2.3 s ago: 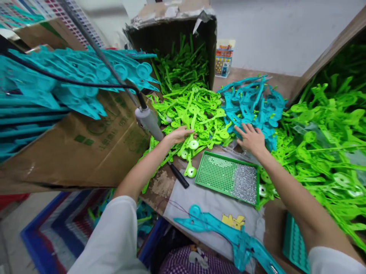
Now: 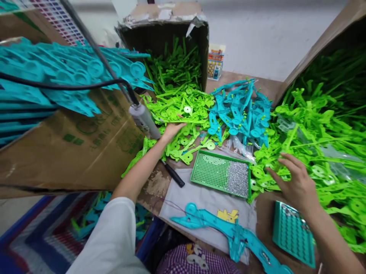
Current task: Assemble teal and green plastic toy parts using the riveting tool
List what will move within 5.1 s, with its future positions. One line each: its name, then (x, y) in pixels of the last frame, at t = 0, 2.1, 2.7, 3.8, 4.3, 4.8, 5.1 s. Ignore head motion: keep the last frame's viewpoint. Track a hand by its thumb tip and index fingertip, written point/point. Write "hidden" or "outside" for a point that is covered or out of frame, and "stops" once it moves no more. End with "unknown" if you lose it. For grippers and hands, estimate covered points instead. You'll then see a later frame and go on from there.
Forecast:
green plastic toy limb with round end: (202, 146) (200, 149) (199, 149) (247, 144) (244, 154) (240, 156) (228, 168)
left hand: (187, 125)/(185, 119) (186, 133)/(184, 126) (165, 123)/(140, 111) (196, 126)/(198, 109) (191, 125)/(192, 109) (191, 120)/(188, 108) (200, 130)/(199, 117)
right hand: (266, 173)/(278, 159) (214, 144)/(212, 141) (210, 146)/(208, 144) (242, 146)/(241, 150) (238, 161)/(234, 155) (237, 161)/(230, 155) (220, 175)/(219, 168)

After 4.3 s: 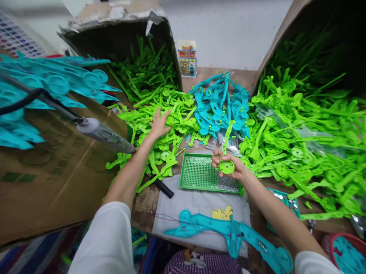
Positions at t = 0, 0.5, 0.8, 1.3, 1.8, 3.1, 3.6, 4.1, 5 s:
green plastic toy limb with round end: (226, 152) (223, 155) (214, 170) (199, 241) (157, 238) (169, 211) (176, 210) (173, 217) (168, 229)
teal plastic toy bow body: (230, 230) (230, 230) (230, 230) (230, 230) (230, 230) (223, 239) (217, 251) (217, 251) (226, 253)
left hand: (173, 130)/(171, 113) (172, 125)/(167, 113) (182, 134)/(179, 121) (194, 219)/(201, 205) (145, 210)/(155, 195) (160, 240)/(166, 227) (156, 232)/(162, 229) (170, 269)/outside (165, 269)/(169, 259)
right hand: (222, 160)/(217, 154) (221, 161)/(213, 155) (207, 179)/(206, 171) (202, 255)/(204, 250) (173, 241)/(172, 237) (180, 217)/(182, 216) (183, 212)/(183, 212) (183, 223)/(182, 223) (179, 269)/(183, 270)

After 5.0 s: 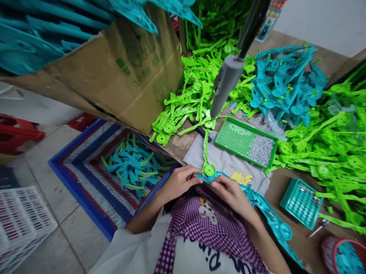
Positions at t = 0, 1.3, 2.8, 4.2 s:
left hand: (201, 180)/(203, 177) (205, 131)/(209, 125) (202, 162)/(205, 158) (201, 146)/(204, 144)
right hand: (212, 184)/(210, 188) (215, 167)/(213, 170) (204, 146)/(204, 149) (204, 145)/(203, 147)

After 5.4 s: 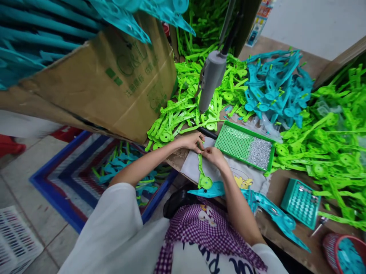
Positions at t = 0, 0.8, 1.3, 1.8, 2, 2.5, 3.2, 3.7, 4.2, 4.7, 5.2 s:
left hand: (200, 154)/(202, 150) (201, 155)/(202, 149) (200, 155)/(202, 152) (199, 155)/(202, 153) (199, 155)/(203, 152) (200, 155)/(203, 153) (201, 170)/(203, 166) stops
right hand: (202, 153)/(203, 157) (197, 162)/(196, 161) (206, 168)/(203, 169) (204, 171)/(205, 173) (203, 170)/(204, 172) (202, 171)/(204, 171) (201, 170)/(205, 171) (204, 171)/(204, 173) (204, 171)/(202, 168) stops

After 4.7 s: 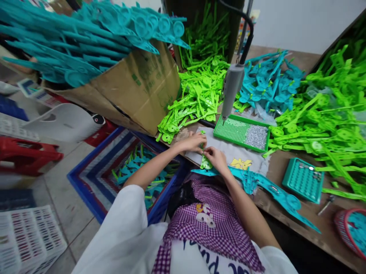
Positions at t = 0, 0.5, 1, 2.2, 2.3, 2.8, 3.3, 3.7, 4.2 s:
right hand: (204, 153)/(204, 152) (204, 153)/(204, 152) (206, 155)/(205, 155) (205, 154)/(205, 155) (204, 156)/(204, 156) (205, 161)/(204, 158) (206, 162)/(206, 163) (206, 163)/(205, 163) (211, 155)/(211, 157)

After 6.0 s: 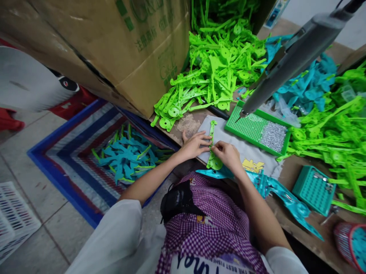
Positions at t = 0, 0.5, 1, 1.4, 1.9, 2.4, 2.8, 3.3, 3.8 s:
right hand: (213, 147)/(213, 150) (213, 147)/(215, 151) (212, 148)/(214, 152) (221, 150)/(218, 149) (214, 149)/(214, 151) (214, 149)/(217, 153) (213, 149)/(217, 153) (213, 148)/(216, 152) (217, 149)/(218, 151)

